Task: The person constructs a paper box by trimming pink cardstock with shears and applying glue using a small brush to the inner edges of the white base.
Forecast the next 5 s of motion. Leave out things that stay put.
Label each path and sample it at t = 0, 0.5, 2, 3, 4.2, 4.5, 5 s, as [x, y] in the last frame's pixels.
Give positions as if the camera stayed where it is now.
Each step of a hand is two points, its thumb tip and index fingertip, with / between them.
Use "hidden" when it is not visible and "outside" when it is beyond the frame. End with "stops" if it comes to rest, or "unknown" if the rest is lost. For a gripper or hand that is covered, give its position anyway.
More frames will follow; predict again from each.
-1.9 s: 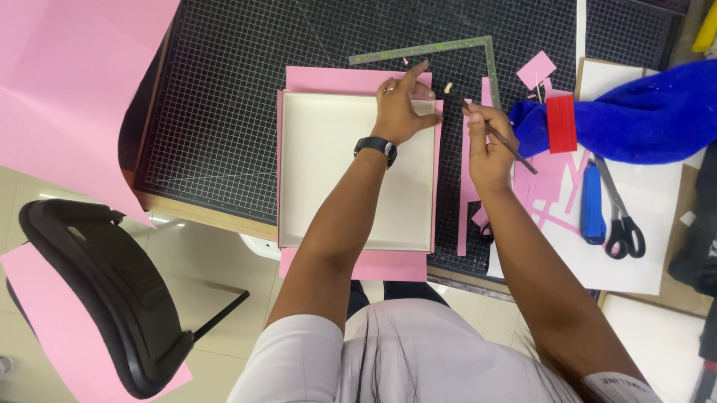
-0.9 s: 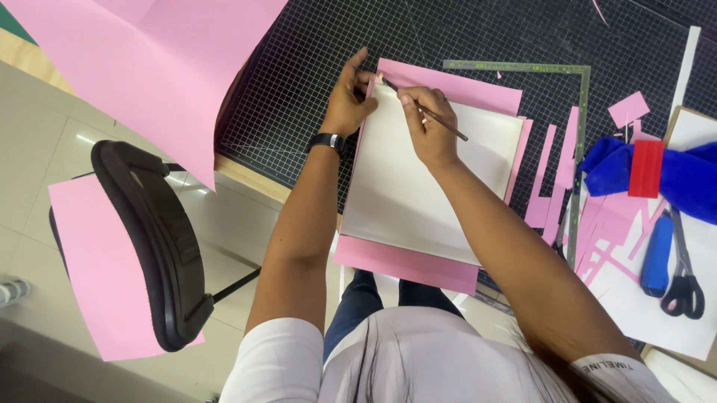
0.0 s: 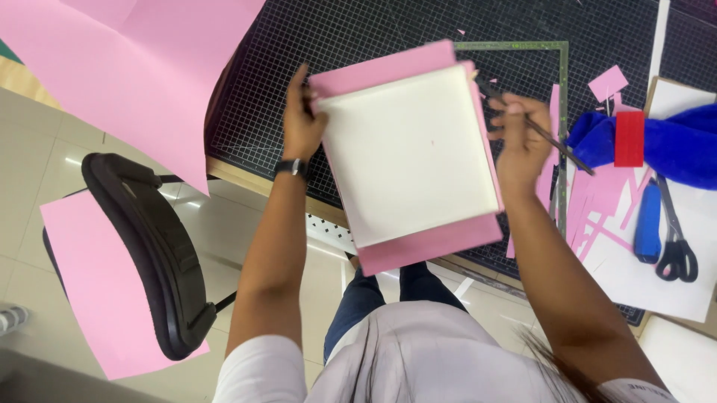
white box with pink cardstock flaps: [408, 157] [401, 163] [446, 139] [444, 137] [440, 147] stops
small glue brush: [534, 125] [582, 185] [402, 107] [488, 95] [560, 74] stops
left hand: [321, 117]/[303, 68] [363, 166]/[342, 133] [363, 94]/[321, 44] [387, 83]/[359, 28] [513, 70]/[496, 54] [501, 73]/[495, 56] [475, 63]/[495, 55]
right hand: [511, 106]/[505, 102] [570, 164]/[561, 157] [383, 99]/[379, 95] [475, 83]/[472, 81] [543, 57]/[536, 60] stops

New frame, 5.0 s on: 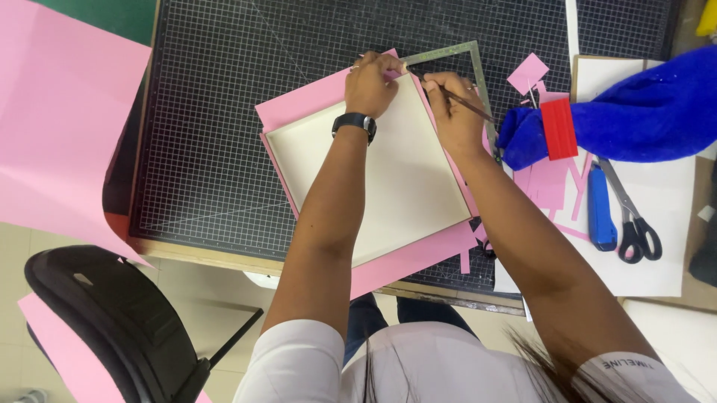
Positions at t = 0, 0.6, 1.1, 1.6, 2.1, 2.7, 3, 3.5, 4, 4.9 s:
white box with pink cardstock flaps: [367, 177] [366, 175] [366, 175] [361, 170] [352, 170] [367, 181] [360, 186] [356, 192] stops
small glue brush: [451, 96] [665, 210] outside outside outside hidden hidden hidden hidden hidden
left hand: [385, 86]/[402, 76] [394, 88]/[411, 76] [430, 92]/[428, 93] [436, 93]/[438, 81] [433, 95]/[428, 90] [415, 201]/[422, 167] [426, 261]/[437, 215] [435, 263]/[436, 206] [429, 260]/[431, 203] [413, 239]/[415, 197]
right hand: [434, 83]/[429, 84] [653, 191]/[653, 194] outside outside outside [654, 275]/[650, 276] [449, 221]/[461, 206] [455, 243]/[457, 238] [433, 268]/[429, 268] [441, 258]/[433, 257]

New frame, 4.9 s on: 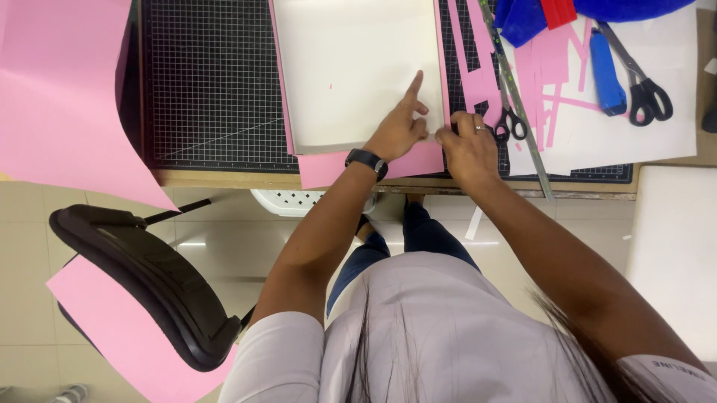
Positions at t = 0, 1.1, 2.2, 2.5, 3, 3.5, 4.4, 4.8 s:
white box with pink cardstock flaps: [358, 67] [367, 64] [374, 60] [377, 63] [382, 60] [344, 89] [355, 71] [358, 71]
left hand: [422, 118]/[419, 71] [326, 122]/[288, 84] [326, 121]/[287, 78] [330, 115]/[285, 69] [316, 88]/[264, 41] [300, 39]/outside [425, 77]/[468, 25] [452, 146]/[449, 93]
right hand: [452, 135]/[444, 135] [353, 172]/[351, 173] [357, 158]/[347, 166] [354, 159]/[344, 164] [359, 166]/[347, 156] [471, 139]/[470, 113] [442, 103]/[452, 82] [443, 108]/[453, 91]

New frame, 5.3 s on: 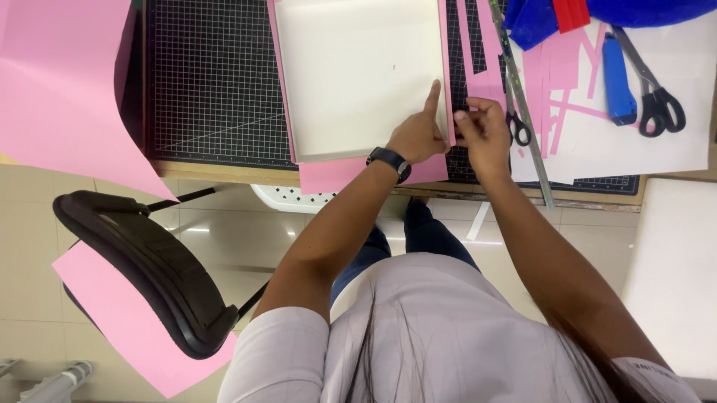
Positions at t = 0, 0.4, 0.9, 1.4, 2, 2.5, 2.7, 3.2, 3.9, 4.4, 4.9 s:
red plastic squeegee: [570, 13] [570, 13] [570, 13] [570, 13] [570, 13] outside outside outside outside outside outside
blue cloth: [622, 11] [622, 11] [622, 11] [622, 11] [622, 11] outside outside outside outside stops
left hand: [448, 151]/[437, 84] [445, 150]/[432, 84] [437, 139]/[424, 86] [436, 127]/[414, 78] [438, 116]/[411, 73] [547, 44]/[536, 10] [531, 36]/[534, 31] [538, 48]/[536, 49] [503, 66]/[485, 81] [456, 83]/[445, 98] [471, 68]/[431, 15]
right hand: [459, 116]/[467, 105] [448, 158]/[446, 158] [448, 148]/[444, 153] [455, 144]/[447, 142] [455, 155]/[442, 139] [581, 15]/outside [557, 16]/outside [555, 14]/outside [561, 6]/outside [581, 32]/[605, 18] [550, 136]/[560, 136]

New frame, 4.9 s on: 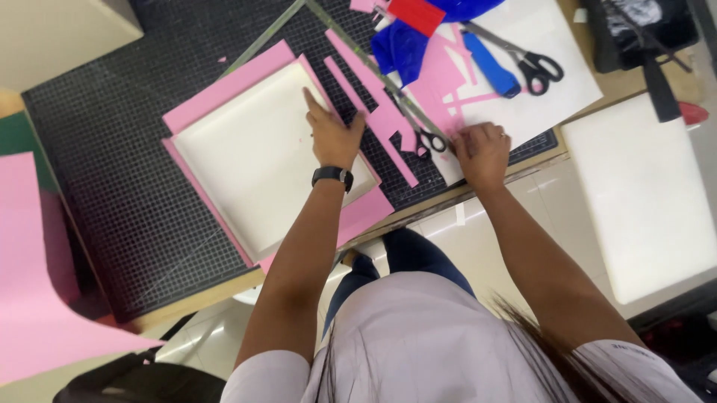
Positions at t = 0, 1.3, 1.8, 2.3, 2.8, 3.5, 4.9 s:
red plastic squeegee: [416, 13] outside outside outside outside stops
blue cloth: [437, 13] outside outside outside [386, 13] stops
white bone folder: hidden hidden hidden hidden outside [361, 71] [408, 196]
left hand: [361, 115]/[305, 89] [346, 119]/[313, 97] [347, 124]/[315, 100] [346, 125]/[314, 101] [338, 109]/[302, 94] [325, 112]/[308, 105] [358, 138]/[324, 120]
right hand: [460, 132]/[468, 129] [396, 57]/outside unknown

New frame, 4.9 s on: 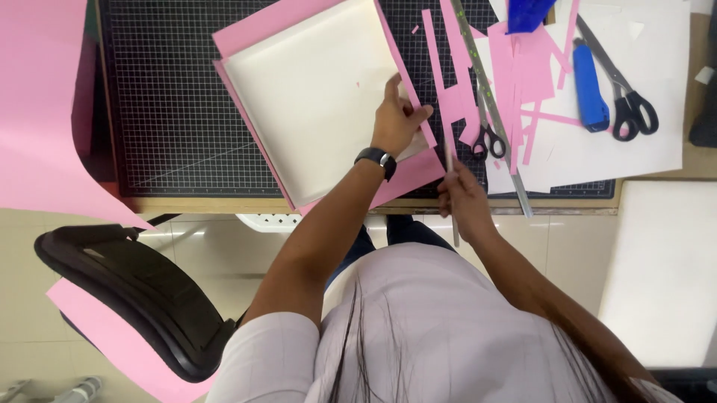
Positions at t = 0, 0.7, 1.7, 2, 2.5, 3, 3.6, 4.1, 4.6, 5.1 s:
white box with pink cardstock flaps: [325, 103] [327, 104] [323, 107] [320, 101] [324, 100] [257, 44] [288, 98] [286, 87] [291, 113] [290, 111]
white bone folder: [451, 188] [451, 117] outside outside [554, 91] [607, 151] [593, 172] stops
small black scissors: [486, 135] [486, 135] [486, 135] [486, 135] [486, 135] [486, 135] [482, 135] [449, 145] [440, 151] [442, 152]
left hand: [427, 109]/[399, 76] [395, 60]/[353, 35] [389, 58]/[372, 46] [388, 57]/[374, 46] [431, 114]/[419, 124] [309, 48]/[314, 53] [391, 65]/[390, 65] [392, 61]/[392, 55] [396, 82]/[398, 80] [398, 83]/[400, 80]
right hand: [451, 175]/[450, 156] [447, 104]/[444, 78] [387, 23]/outside [389, 18]/outside [538, 105]/[564, 78] [577, 140]/[593, 124] [488, 148]/[499, 141] [442, 166]/[431, 170] [429, 171]/[420, 181] [430, 174]/[423, 190]

